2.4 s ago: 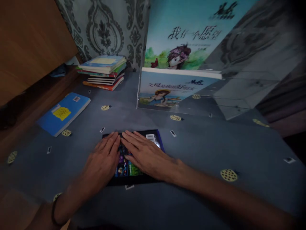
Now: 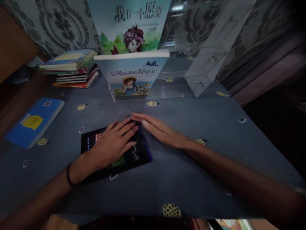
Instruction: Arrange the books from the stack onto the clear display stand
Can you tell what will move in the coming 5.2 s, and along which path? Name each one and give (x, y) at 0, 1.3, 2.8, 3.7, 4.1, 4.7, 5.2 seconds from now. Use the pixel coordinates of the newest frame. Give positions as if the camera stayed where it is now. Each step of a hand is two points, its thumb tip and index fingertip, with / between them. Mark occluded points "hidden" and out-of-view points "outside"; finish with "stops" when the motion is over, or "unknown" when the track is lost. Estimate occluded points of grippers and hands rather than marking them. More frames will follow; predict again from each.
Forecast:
dark blue military sports book: (115, 151) (115, 147) (112, 150) (110, 150) stops
left hand: (137, 142)/(139, 128) (144, 165)/(149, 151) (140, 189)/(140, 168) (119, 195)/(120, 175) (105, 201)/(107, 179) (81, 208)/(83, 190) (77, 183)/(84, 178)
right hand: (140, 122)/(128, 115) (139, 125)/(128, 120) (134, 154)/(120, 145) (128, 165)/(117, 151) stops

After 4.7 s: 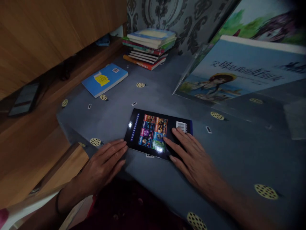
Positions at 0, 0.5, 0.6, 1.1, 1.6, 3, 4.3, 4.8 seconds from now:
dark blue military sports book: (159, 134) (160, 133) (159, 135) (155, 137) (168, 134) (158, 132) (154, 134) (161, 134)
left hand: (122, 160)/(131, 149) (130, 141)/(133, 141) (134, 132)/(136, 126) (144, 132)/(144, 111) (153, 112)/(147, 112) (132, 137)/(138, 132) (133, 128)/(137, 123) (140, 122)/(141, 119)
right hand: (170, 155)/(162, 137) (170, 154)/(163, 138) (170, 154)/(163, 138) (172, 154)/(162, 138) (197, 138)/(195, 119) (121, 134)/(121, 118) (144, 114)/(142, 103) (163, 93)/(150, 91)

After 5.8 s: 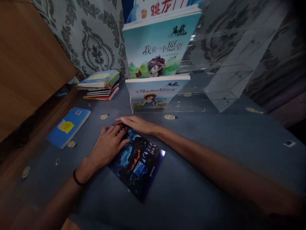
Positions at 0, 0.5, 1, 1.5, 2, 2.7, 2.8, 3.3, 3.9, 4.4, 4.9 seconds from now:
dark blue military sports book: (135, 160) (132, 160) (132, 160) (131, 159) (132, 158) (130, 160) (129, 160) (130, 159) (125, 160) (132, 148) (155, 71)
left hand: (130, 139)/(127, 129) (135, 144)/(135, 133) (141, 147)/(140, 136) (150, 154)/(148, 141) (157, 164)/(160, 149) (159, 176)/(166, 158) (158, 180)/(164, 159) (135, 180)/(125, 151) (106, 152)/(106, 143) (114, 138)/(122, 122) (127, 74)/(125, 71)
right hand: (119, 118)/(112, 123) (119, 118)/(113, 123) (118, 118)/(113, 123) (120, 117)/(114, 122) (151, 124)/(139, 127) (147, 130)/(137, 134) (146, 133)/(138, 135) (139, 147)/(134, 137) (143, 157)/(135, 143) (152, 142)/(148, 142) (178, 83)/(172, 88)

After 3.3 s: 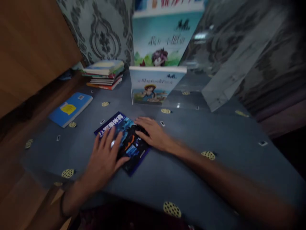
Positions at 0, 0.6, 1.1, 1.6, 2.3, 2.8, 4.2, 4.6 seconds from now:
dark blue military sports book: (124, 141) (121, 141) (128, 127) (156, 60) (161, 63) (152, 82) (155, 82) (153, 80)
left hand: (127, 156)/(121, 133) (105, 130)/(104, 125) (114, 114)/(122, 104) (132, 59)/(130, 56) (142, 60)/(141, 55) (134, 80)/(130, 80) (134, 81)/(132, 79) (134, 81)/(134, 79)
right hand: (134, 131)/(131, 123) (136, 141)/(131, 128) (145, 124)/(142, 126) (174, 73)/(170, 78) (177, 70)/(176, 79) (166, 88)/(171, 96) (168, 91)/(167, 96) unknown

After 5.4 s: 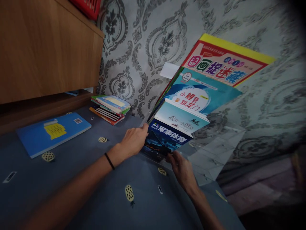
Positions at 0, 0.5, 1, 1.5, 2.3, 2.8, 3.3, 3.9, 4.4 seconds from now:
left hand: (146, 133)/(145, 130) (146, 133)/(144, 131) (145, 133)/(145, 129) (142, 136)/(144, 130) (143, 135)/(144, 129) (142, 134)/(143, 131) (144, 135)/(142, 133) (142, 141)/(139, 135) (67, 122)/(63, 117)
right hand: (168, 154)/(168, 158) (168, 154)/(166, 156) (168, 154)/(167, 158) (167, 155)/(168, 160) (166, 155)/(167, 161) (166, 156)/(167, 162) (167, 158)/(166, 161) (171, 169)/(172, 159) (154, 187)/(149, 180)

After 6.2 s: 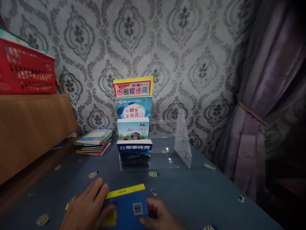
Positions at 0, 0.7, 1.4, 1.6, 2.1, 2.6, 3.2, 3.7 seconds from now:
blue and yellow book: (115, 210) outside outside outside outside outside outside outside
left hand: (105, 199)/(107, 195) outside (85, 211)/(94, 195) (85, 213)/(94, 196) (86, 213)/(95, 198) (87, 213)/(95, 198) (93, 218)/(99, 199) (101, 218)/(104, 201)
right hand: (140, 225)/(128, 213) (155, 218)/(137, 214) outside outside outside outside/(87, 221) outside/(100, 213) outside/(116, 215)

